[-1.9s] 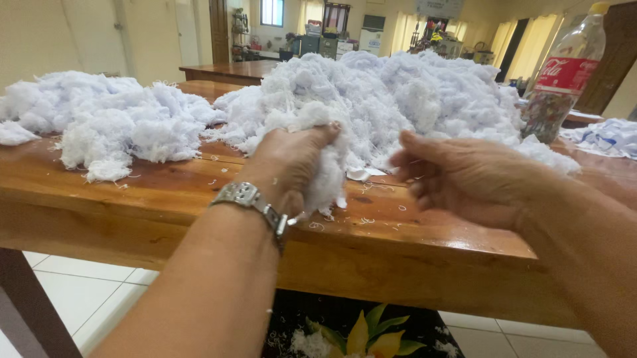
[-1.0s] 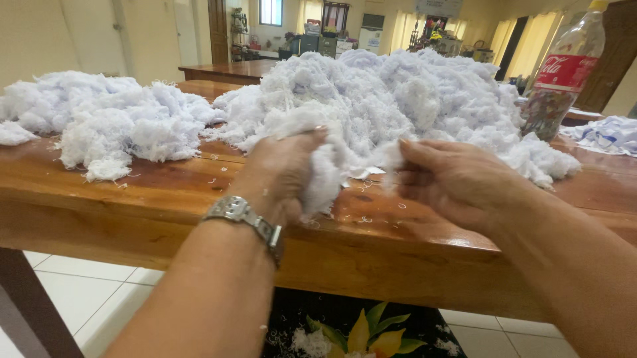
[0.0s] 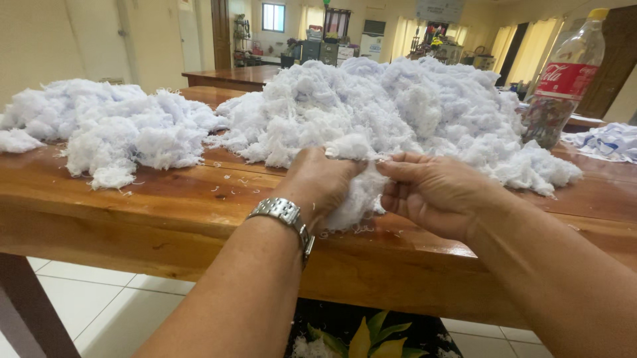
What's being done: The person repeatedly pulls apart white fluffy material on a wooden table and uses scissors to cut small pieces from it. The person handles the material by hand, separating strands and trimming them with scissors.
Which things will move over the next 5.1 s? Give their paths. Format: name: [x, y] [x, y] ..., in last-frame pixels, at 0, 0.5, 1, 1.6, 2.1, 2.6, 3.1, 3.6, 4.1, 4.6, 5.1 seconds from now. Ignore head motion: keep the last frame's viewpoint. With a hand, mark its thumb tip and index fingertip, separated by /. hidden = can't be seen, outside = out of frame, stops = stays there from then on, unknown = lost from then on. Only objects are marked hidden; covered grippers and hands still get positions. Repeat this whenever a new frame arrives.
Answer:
clump of white fluffy fibers: [355, 181] [306, 170] [354, 171] [362, 181] [353, 167] [363, 190] [345, 188] [324, 181] [348, 181] [371, 177] [362, 188]
left hand: [365, 159]/[362, 170] [281, 135]/[279, 147] [353, 162]/[354, 158] [338, 159]/[352, 155] [268, 144]/[269, 133] [369, 165]/[353, 155] [348, 169]/[345, 163] [285, 157]/[287, 148] [332, 172]/[329, 138] [351, 151]/[343, 134] [359, 158]/[357, 153]
right hand: [385, 161]/[388, 160] [420, 162]/[409, 170] [364, 162]/[362, 164] [395, 161]/[389, 161] [443, 142]/[435, 143] [389, 159]/[380, 155] [385, 157]/[374, 159] [377, 159]/[378, 162] [366, 162]/[364, 167] [490, 139]/[479, 144] [374, 168]/[372, 180]

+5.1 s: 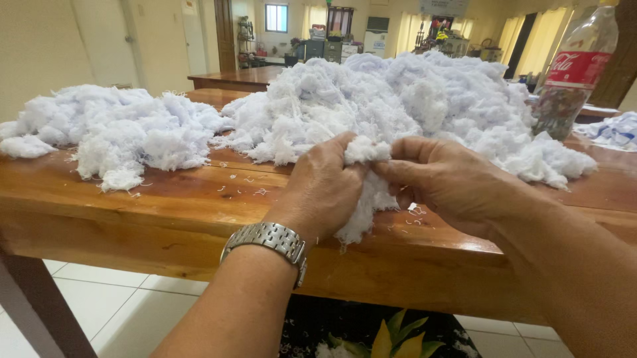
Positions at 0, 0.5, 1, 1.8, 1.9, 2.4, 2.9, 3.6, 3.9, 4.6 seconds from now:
clump of white fluffy fibers: [366, 187] [336, 175] [351, 194] [369, 217] [376, 217] [460, 150] [379, 200] [441, 173] [440, 179] [542, 133]
left hand: [362, 157]/[361, 151] [313, 147]/[297, 137] [329, 151]/[327, 159] [360, 154]/[334, 152] [346, 146]/[382, 164] [331, 172]/[335, 171] [363, 135]/[365, 131] [285, 146]/[292, 155] [317, 148]/[323, 150] [318, 175]/[323, 189]
right hand: [378, 166]/[377, 178] [475, 140]/[464, 145] [409, 160]/[404, 165] [373, 156]/[351, 175] [376, 163]/[358, 176] [490, 104]/[466, 105] [378, 153]/[360, 152] [480, 130]/[459, 126] [439, 150]/[420, 140] [489, 116]/[461, 125]

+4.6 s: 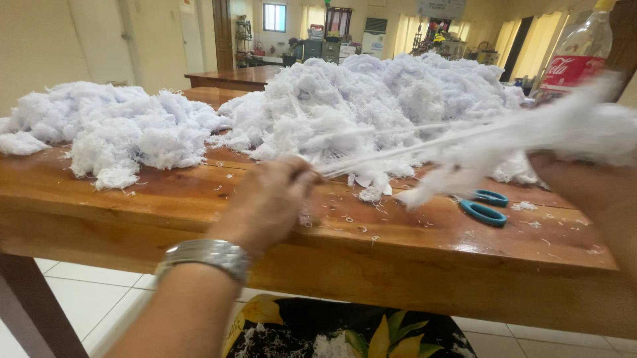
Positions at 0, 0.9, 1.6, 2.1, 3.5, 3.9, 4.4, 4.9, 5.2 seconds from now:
clump of white fluffy fibers: [538, 134] [473, 193] [448, 191] [412, 199] [433, 194] [433, 202] [442, 184] [437, 194] [491, 176]
left hand: [315, 174]/[319, 189] [317, 145]/[320, 151] [327, 167]/[326, 167] [343, 137]/[353, 113] [388, 135]/[384, 108] [305, 108]/[308, 116] [243, 91]/[258, 98] [368, 127]/[369, 130] [298, 151]/[298, 157]
right hand: [485, 118]/[458, 126] [482, 136]/[452, 135] [459, 134]/[443, 152] [394, 146]/[388, 175] [447, 116]/[418, 137] [437, 138]/[423, 160] [467, 109]/[430, 132] [448, 113]/[429, 121] [533, 107]/[503, 106]

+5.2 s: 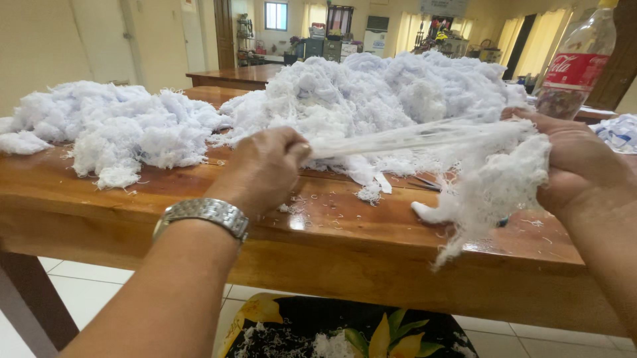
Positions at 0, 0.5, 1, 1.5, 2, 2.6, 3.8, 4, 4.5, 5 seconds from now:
clump of white fluffy fibers: [493, 174] [397, 176] [289, 200] [298, 213] [289, 208] [305, 209] [292, 210] [303, 212] [324, 202] [397, 210]
teal-handled scissors: [438, 188] [453, 192] [469, 196] [467, 194] [449, 191] [363, 182] [370, 184] [359, 184] [443, 193] [444, 196]
left hand: [300, 150]/[299, 156] [356, 114]/[394, 152] [268, 155]/[289, 158] [331, 174]/[297, 196] [289, 171]/[279, 183] [294, 153]/[287, 156] [278, 146]/[287, 161] [297, 144]/[308, 157] [301, 143]/[312, 155] [423, 237]/[382, 226]
right hand: [535, 105]/[504, 104] [432, 67]/[368, 126] [478, 200]/[480, 200] [472, 200]/[471, 195] [464, 203]/[487, 207] [375, 218]/[396, 175] [378, 214]/[401, 177] [368, 202]/[391, 181] [447, 198]/[459, 199] [452, 201]/[468, 194]

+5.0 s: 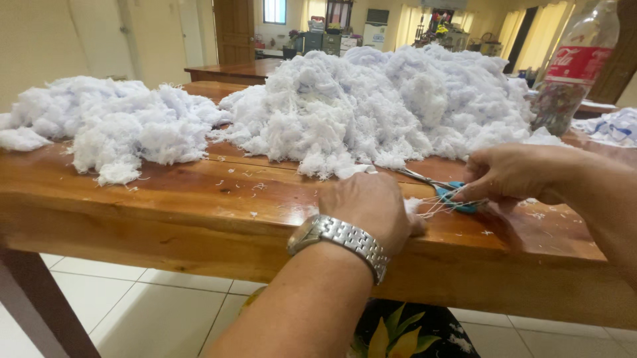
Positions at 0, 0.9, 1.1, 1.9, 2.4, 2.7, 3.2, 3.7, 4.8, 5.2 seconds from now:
clump of white fluffy fibers: [398, 204] [333, 157] [342, 167] [401, 170] [388, 191] [377, 166] [350, 141] [372, 153] [368, 172] [330, 148]
left hand: [424, 231]/[384, 220] [269, 116]/[267, 120] [267, 111]/[267, 116] [284, 139]/[278, 129] [369, 195]/[354, 192] [363, 165]/[353, 160] [259, 129]/[257, 122] [361, 122]/[360, 123] [366, 140]/[356, 142] [226, 119]/[230, 131]
right hand: [454, 195]/[469, 188] [478, 128]/[470, 136] [456, 135]/[445, 147] [440, 132]/[431, 128] [403, 198]/[411, 209] [388, 163]/[378, 162] [461, 125]/[441, 130] [415, 122]/[402, 127] [389, 145]/[387, 136] [487, 144]/[477, 152]

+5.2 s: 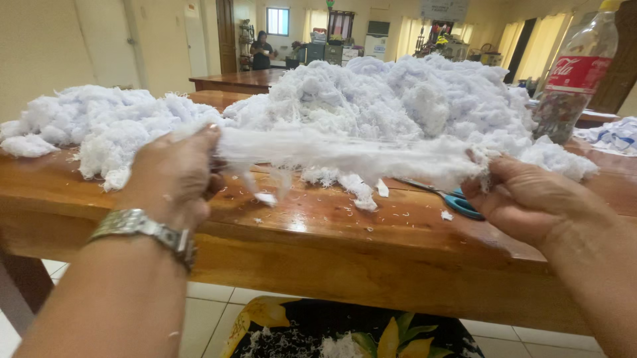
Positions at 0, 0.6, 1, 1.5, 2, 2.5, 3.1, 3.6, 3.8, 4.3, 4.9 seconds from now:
clump of white fluffy fibers: [333, 154] [365, 184] [362, 169] [366, 173] [355, 158] [287, 149] [149, 144] [150, 138] [146, 138] [142, 133] [142, 133]
tuft of white fluffy fibers: hidden hidden hidden hidden hidden hidden hidden hidden hidden [349, 179] [383, 143]
left hand: [231, 125]/[235, 138] [375, 161]/[357, 153] [275, 145]/[280, 155] [364, 150]/[352, 153] [311, 145]/[314, 143] [297, 144]/[295, 146] [182, 158]/[168, 146] [171, 160]/[180, 151] [174, 154]/[168, 143] [264, 127]/[258, 116] [323, 128]/[322, 136]
right hand: [490, 151]/[480, 159] [388, 161]/[379, 154] [455, 160]/[443, 166] [385, 152]/[368, 154] [436, 150]/[424, 156] [311, 165]/[296, 152] [202, 169]/[198, 170] [194, 156]/[183, 152] [207, 152]/[200, 150] [336, 151]/[339, 152] [475, 131]/[468, 131]

